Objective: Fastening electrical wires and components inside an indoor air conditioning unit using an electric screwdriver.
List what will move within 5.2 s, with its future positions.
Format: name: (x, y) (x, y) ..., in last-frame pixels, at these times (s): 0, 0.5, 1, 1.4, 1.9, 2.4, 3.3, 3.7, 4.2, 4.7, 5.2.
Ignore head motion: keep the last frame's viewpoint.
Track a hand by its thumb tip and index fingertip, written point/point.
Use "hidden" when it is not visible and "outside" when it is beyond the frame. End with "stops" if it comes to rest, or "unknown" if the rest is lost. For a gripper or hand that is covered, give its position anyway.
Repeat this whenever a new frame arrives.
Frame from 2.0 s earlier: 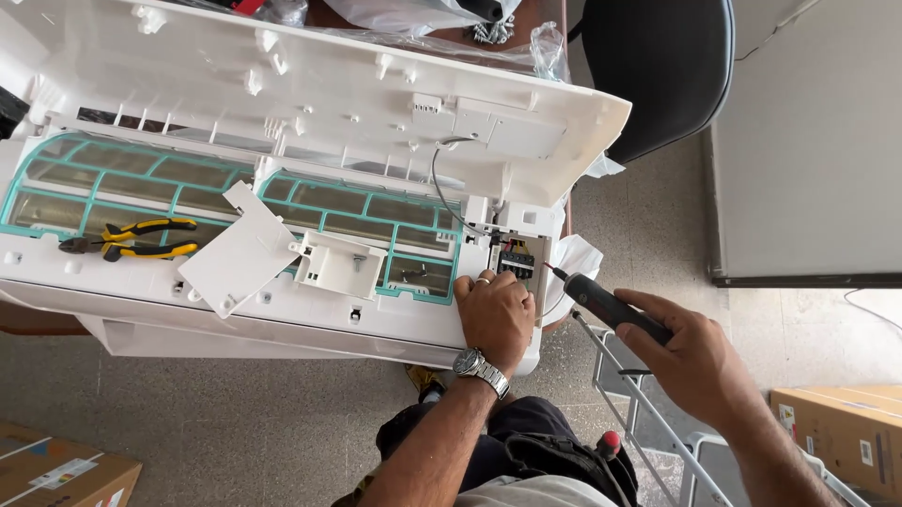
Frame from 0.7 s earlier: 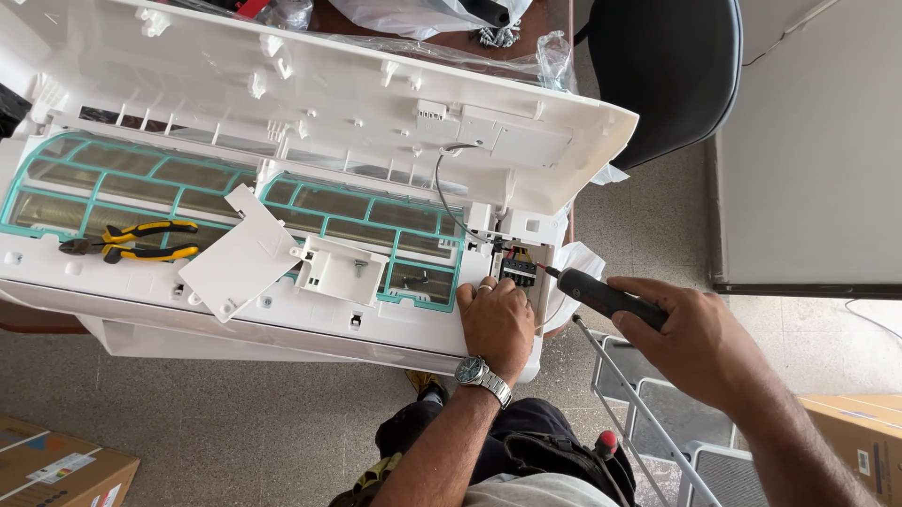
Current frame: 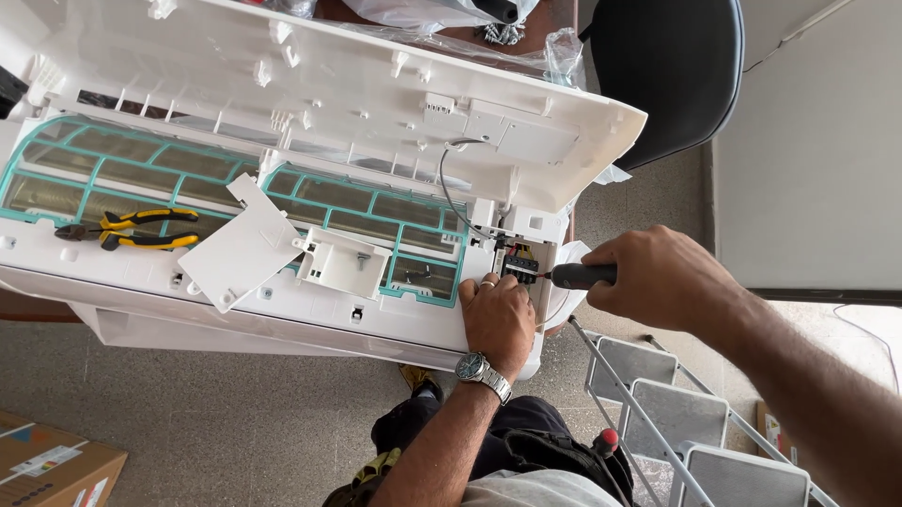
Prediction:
dark grey electric screwdriver: (589, 276) (582, 277) (571, 276) (555, 279) (550, 273) stops
right hand: (594, 290)/(583, 270) (590, 290)/(577, 270) (580, 289)/(575, 271) (570, 295)/(573, 294) (564, 280)/(579, 290) (565, 272)/(574, 277) (564, 276)/(571, 275) (566, 278)/(575, 279) (570, 282)/(570, 295) (571, 277)/(572, 288) (569, 281)/(572, 286)

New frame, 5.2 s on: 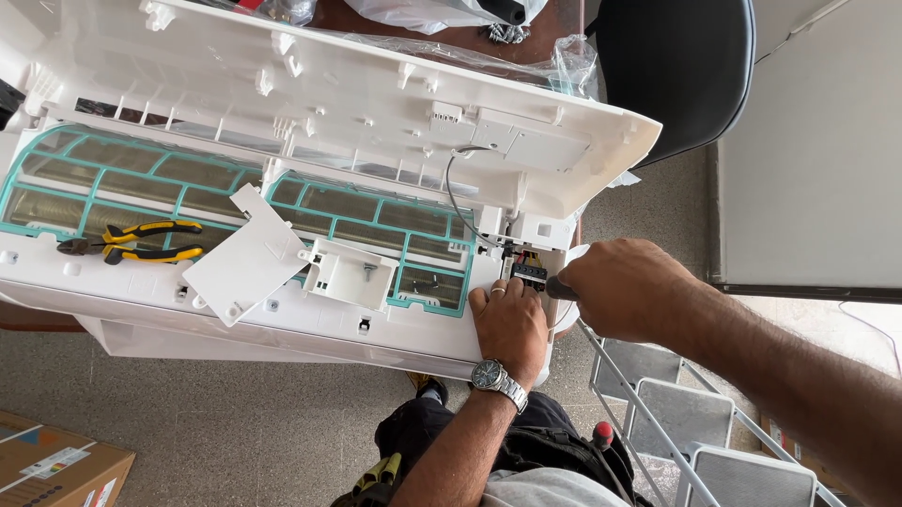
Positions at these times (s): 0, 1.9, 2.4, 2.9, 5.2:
dark grey electric screwdriver: (562, 287) (612, 385) (482, 371) (641, 432) hidden
yellow and black cutting pliers: (133, 244) (133, 244) (133, 244) (133, 244) (155, 241)
left hand: (534, 302)/(530, 307) (637, 398)/(619, 361) (479, 358)/(491, 349) (626, 424)/(632, 383) (110, 274)/(126, 224)
right hand: (584, 298)/(586, 302) (635, 403)/(604, 389) (496, 401)/(471, 383) (665, 454)/(630, 435) (618, 419)/(621, 392)

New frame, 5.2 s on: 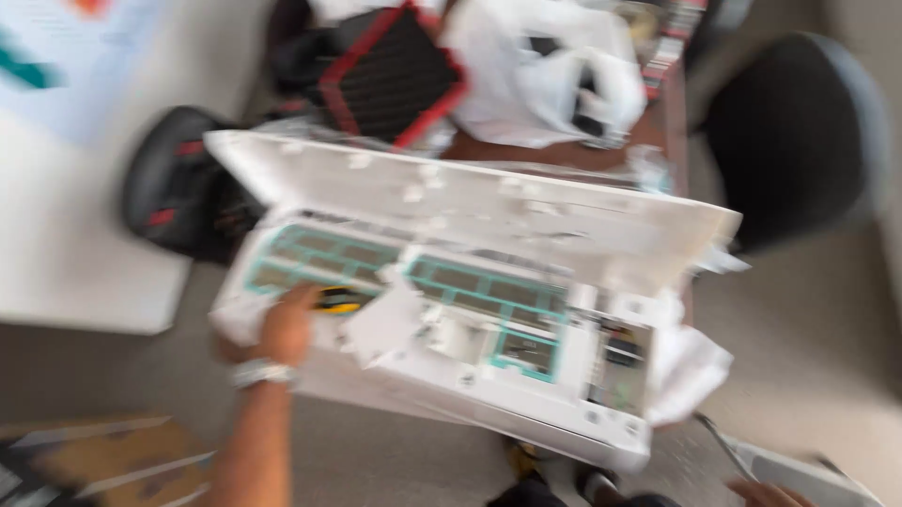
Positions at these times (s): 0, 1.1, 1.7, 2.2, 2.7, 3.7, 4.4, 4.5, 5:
yellow and black cutting pliers: (330, 300) (759, 466) (663, 406) (658, 413) (657, 414) (670, 416) (696, 391) stops
bunch of thin electrical wires: hidden (623, 374) (616, 379) (611, 380) (606, 380) (611, 383) (630, 375) stops
left hand: (300, 322)/(314, 288) (656, 409)/(657, 405) (614, 380)/(605, 380) (609, 387)/(600, 391) (617, 394)/(602, 397) (623, 386)/(606, 400) (660, 384)/(649, 367) (661, 382)/(651, 365) (658, 381)/(656, 363)
right hand: outside/(728, 486) (723, 463)/(737, 481) (693, 419)/(677, 382) (692, 426)/(679, 392) (692, 429)/(679, 392) (707, 444)/(676, 409) (738, 422)/(701, 362) (742, 429)/(703, 360) (709, 419)/(706, 404)

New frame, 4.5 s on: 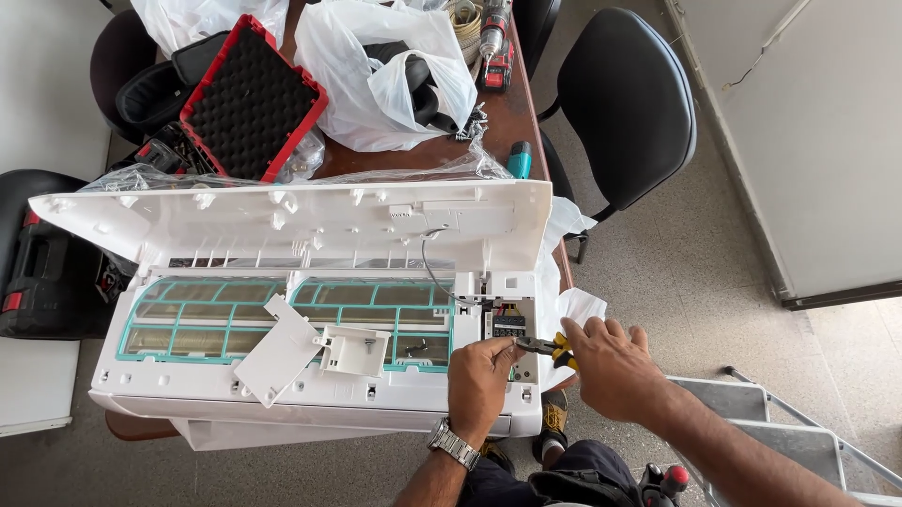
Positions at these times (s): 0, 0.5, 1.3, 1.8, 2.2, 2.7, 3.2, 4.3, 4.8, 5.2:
yellow and black cutting pliers: (560, 349) (562, 352) (601, 350) (653, 385) (635, 392) (609, 402) (628, 397) (528, 341) (529, 347) (520, 344)
left hand: (526, 348)/(518, 334) (523, 348)/(521, 331) (488, 316)/(488, 319) (393, 411)/(396, 406) (355, 465)/(345, 463) (483, 395)/(487, 378) (521, 364)/(514, 380) (510, 367)/(495, 379) stops
right hand: (601, 370)/(564, 318) (579, 368)/(576, 355) (584, 364)/(593, 374) (592, 400)/(602, 391) unknown

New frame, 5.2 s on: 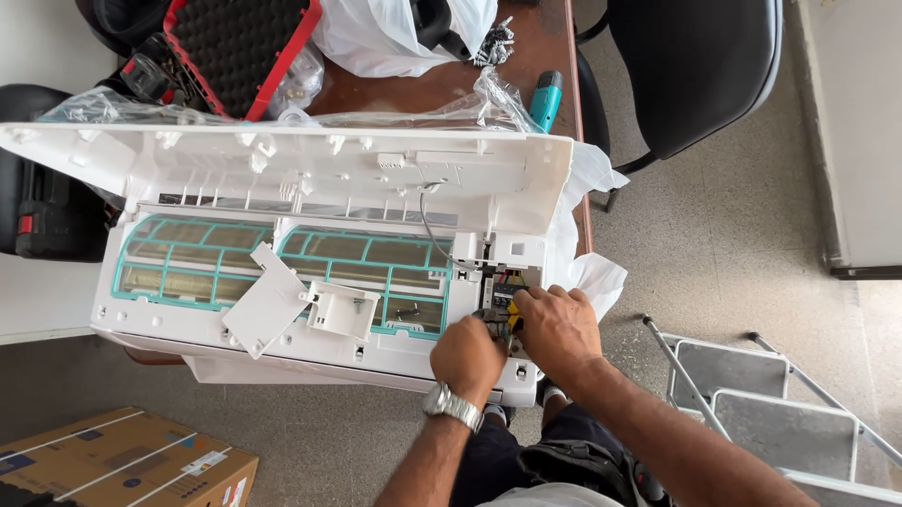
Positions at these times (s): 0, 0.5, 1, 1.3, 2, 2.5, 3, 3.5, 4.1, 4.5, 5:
yellow and black cutting pliers: (516, 315) (514, 306) (518, 300) (524, 320) (496, 302) (498, 305) (533, 296) (515, 298) stops
left hand: (493, 342)/(486, 354) (487, 341)/(490, 352) (495, 340)/(491, 360) (525, 361)/(487, 367) (496, 336)/(487, 342) (494, 335)/(488, 352) (487, 343)/(490, 345) (483, 336)/(486, 348) (486, 332)/(495, 334) (487, 328)/(495, 334) (490, 336)/(488, 342)
right hand: (527, 335)/(528, 321) (527, 325)/(524, 314) (538, 312)/(522, 301) (530, 333)/(518, 318) (515, 313)/(506, 304) (516, 312)/(509, 305) (526, 312)/(529, 287) (511, 329)/(524, 294) stops

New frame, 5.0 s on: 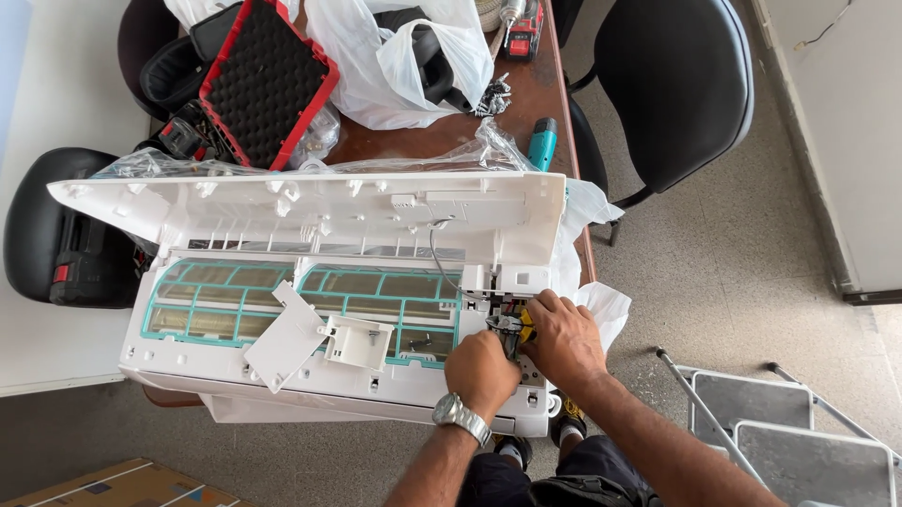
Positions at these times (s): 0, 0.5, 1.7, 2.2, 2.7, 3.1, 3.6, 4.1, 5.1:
yellow and black cutting pliers: (526, 324) (526, 325) (525, 328) (528, 330) (527, 330) (528, 335) (553, 376) (440, 391) (419, 362)
small metal screwdriver bit: (419, 342) (419, 342) (419, 342) (419, 342) (419, 342) (419, 342) (419, 342) (428, 355) (450, 387)
left hand: (499, 360)/(498, 366) (506, 361)/(505, 368) (505, 363)/(503, 378) (503, 358)/(508, 373) (500, 362)/(502, 381) (507, 362)/(511, 382) (505, 373)/(509, 372) (399, 344)/(402, 354) (433, 409)/(442, 405)
right hand: (524, 350)/(530, 317) (527, 350)/(532, 319) (534, 349)/(529, 322) (541, 350)/(530, 324) (531, 351)/(531, 323) (531, 357)/(529, 320) (540, 408)/(550, 361) (440, 421)/(461, 358) outside

